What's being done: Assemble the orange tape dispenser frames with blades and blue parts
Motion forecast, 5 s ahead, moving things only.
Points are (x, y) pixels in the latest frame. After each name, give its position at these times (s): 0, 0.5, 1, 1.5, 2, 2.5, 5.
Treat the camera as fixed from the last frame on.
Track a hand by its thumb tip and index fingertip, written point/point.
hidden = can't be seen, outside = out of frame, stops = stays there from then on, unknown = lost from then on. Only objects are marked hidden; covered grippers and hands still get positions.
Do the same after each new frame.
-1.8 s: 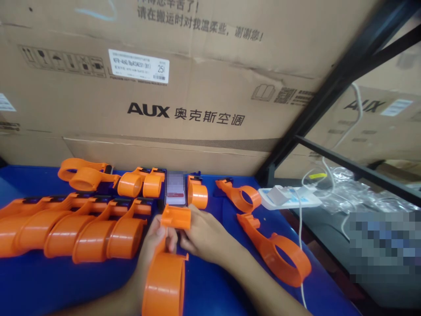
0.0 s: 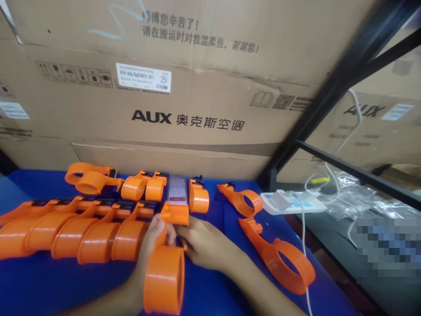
orange tape dispenser frame: (165, 259) (165, 257) (163, 254) (160, 253) (159, 255) (161, 250) (154, 258)
silver metal blade: hidden hidden (193, 220) (195, 203) (196, 204) (194, 201) (166, 199)
left hand: (166, 215)/(169, 239) (164, 214)/(168, 241) (159, 213)/(167, 237) (160, 211)/(168, 232) (161, 211)/(165, 231) (163, 210)/(166, 232) (153, 207)/(160, 233)
right hand: (183, 238)/(175, 238) (184, 237)/(184, 235) (190, 222)/(190, 224) (194, 206)/(186, 203) (195, 204)/(188, 204) (193, 203)/(189, 204) (170, 241)/(161, 234)

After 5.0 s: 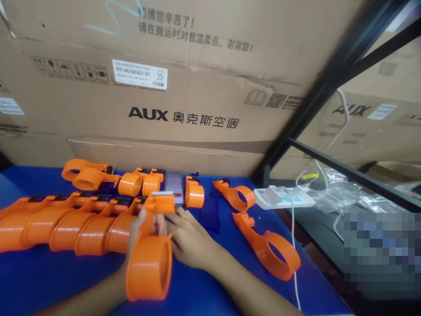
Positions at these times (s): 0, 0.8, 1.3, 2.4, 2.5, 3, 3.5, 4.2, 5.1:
orange tape dispenser frame: (151, 248) (158, 247) (163, 247) (168, 257) (166, 253) (165, 251) (166, 252) stops
silver metal blade: (162, 193) (165, 195) (166, 196) (168, 206) (166, 202) (164, 202) (166, 204) stops
black plastic blade clip: hidden (184, 203) (180, 199) (172, 212) (168, 209) (166, 208) (168, 209) stops
right hand: (166, 233)/(158, 227) (185, 206)/(181, 203) (189, 205)/(187, 197) (181, 213)/(172, 206) (187, 209)/(177, 202) (210, 193)/(211, 174) (204, 197)/(205, 197) (208, 197)/(205, 193) (200, 162)/(195, 174)

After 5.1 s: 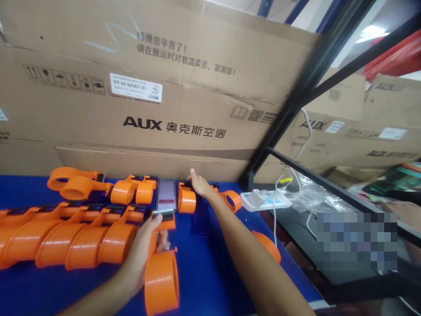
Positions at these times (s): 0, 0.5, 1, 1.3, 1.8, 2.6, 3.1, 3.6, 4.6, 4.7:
orange tape dispenser frame: (161, 262) (161, 262) (161, 263) (162, 263) (162, 262) (161, 259) (157, 252) (155, 252) (158, 258) (159, 257)
silver metal blade: (162, 212) (163, 211) (163, 211) (163, 211) (164, 212) (161, 209) (153, 203) (155, 202) (153, 205) (153, 205)
black plastic blade clip: (165, 217) (166, 217) (165, 217) (166, 217) (166, 217) (163, 214) (155, 209) (157, 207) (156, 211) (156, 211)
small blue side cap: hidden hidden hidden hidden hidden (202, 170) (171, 206) stops
left hand: (163, 214)/(165, 235) (163, 214)/(165, 234) (164, 214)/(166, 234) (164, 215)/(166, 233) (164, 214)/(164, 238) (160, 209)/(162, 230) (152, 207)/(157, 216) (153, 206)/(158, 215) (150, 207)/(165, 224) (150, 208)/(165, 225)
right hand: (192, 169)/(186, 180) (193, 188)/(194, 183) (193, 189)/(196, 183) (196, 187)/(196, 181) (195, 190)/(195, 186) (195, 167)/(194, 158) (180, 208)/(174, 200) (178, 200)/(173, 205) (178, 212)/(171, 210) (177, 214)/(171, 210)

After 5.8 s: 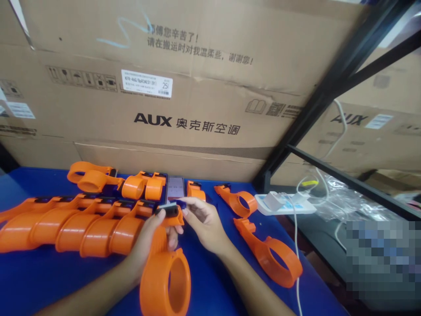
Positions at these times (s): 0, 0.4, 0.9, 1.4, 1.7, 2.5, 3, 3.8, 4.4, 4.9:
orange tape dispenser frame: (164, 261) (171, 252) (171, 256) (163, 256) (166, 258) (166, 263) (167, 263) (170, 263) (168, 266) (169, 270)
silver metal blade: (167, 205) (163, 202) (167, 205) (169, 206) (171, 208) (173, 212) (173, 212) (172, 212) (172, 211) hidden
black plastic blade clip: (169, 212) (165, 208) (167, 212) (169, 212) (171, 214) (173, 218) (173, 218) (172, 219) (171, 219) (178, 224)
small blue side cap: (182, 206) (186, 208) (183, 211) (183, 216) (185, 217) (186, 221) (185, 222) (186, 222) (184, 221) (184, 239)
left hand: (165, 207)/(179, 227) (168, 206)/(173, 217) (179, 215)/(175, 207) (177, 215)/(175, 210) (179, 218)/(176, 213) (182, 221)/(179, 215) (180, 222)/(178, 215) (181, 223)/(179, 216) (180, 230)/(176, 200) (184, 248)/(185, 205)
right hand: (183, 208)/(179, 201) (189, 207)/(192, 213) (189, 214)/(187, 212) (182, 221)/(185, 214) (188, 223)/(198, 224) (189, 230)/(198, 248) (185, 233)/(195, 251) (186, 233)/(198, 248) (194, 219)/(199, 223) (189, 228)/(185, 212)

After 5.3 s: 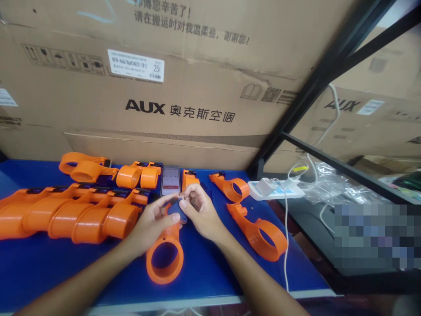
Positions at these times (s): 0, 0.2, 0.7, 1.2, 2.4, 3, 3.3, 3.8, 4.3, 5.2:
orange tape dispenser frame: (166, 241) (166, 241) (166, 240) (164, 239) (168, 239) (182, 208) (183, 209) (181, 209) (164, 194) (174, 212)
black plastic blade clip: (174, 201) hidden hidden hidden hidden hidden hidden hidden hidden (168, 175)
small blue side cap: (176, 212) (175, 209) (173, 207) (170, 203) (161, 200) (160, 194) (161, 195) (161, 202) (168, 193) (180, 177)
translucent blue guard plate: hidden hidden hidden hidden (173, 197) (194, 191) (191, 193) (189, 198) (179, 201) (182, 192)
left hand: (181, 214)/(180, 192) (180, 211)/(181, 194) (177, 209)/(178, 193) (173, 202)/(176, 194) (163, 202)/(169, 188) (163, 194)/(159, 184) (165, 195)/(160, 184) (165, 201)/(158, 178) (166, 199)/(154, 184) (185, 245)/(158, 180)
right hand: (180, 199)/(187, 196) (178, 199)/(188, 197) (176, 203)/(182, 197) (204, 196)/(212, 192) (178, 209)/(174, 190) (194, 199)/(190, 187) (191, 198)/(186, 187) (187, 211)/(184, 185) (182, 216)/(177, 192) (191, 197)/(195, 218)

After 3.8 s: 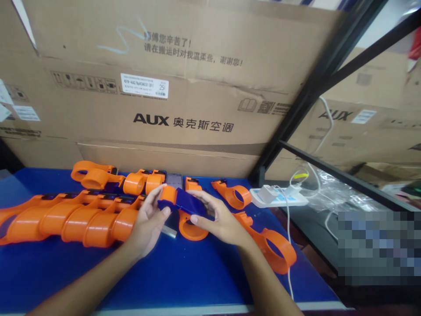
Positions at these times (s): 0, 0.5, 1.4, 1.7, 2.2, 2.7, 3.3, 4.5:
orange tape dispenser frame: (184, 213) (168, 199) (178, 217) (177, 213) (130, 180) (92, 177) (89, 182) (90, 183)
silver metal blade: hidden hidden (172, 176) (185, 174) hidden hidden hidden hidden
black plastic blade clip: hidden hidden (172, 182) (183, 179) (169, 165) (113, 169) (115, 169) (120, 176)
small blue side cap: (166, 206) (172, 198) (183, 183) (194, 183) (169, 174) hidden hidden hidden
translucent blue guard plate: (192, 204) (183, 206) (185, 197) (187, 196) (153, 185) (107, 186) stops
left hand: (169, 206)/(162, 184) (170, 204)/(159, 190) (189, 248)/(162, 186) (185, 236)/(172, 189) (119, 175)/(118, 163) (83, 168)/(86, 169) (92, 173)/(88, 168) (192, 237)/(196, 233)
right hand: (191, 215)/(188, 190) (185, 220)/(180, 198) (193, 202)/(198, 222) (196, 199)/(201, 222) (213, 196)/(199, 208) (208, 195)/(199, 208) (218, 190)/(224, 183) unknown

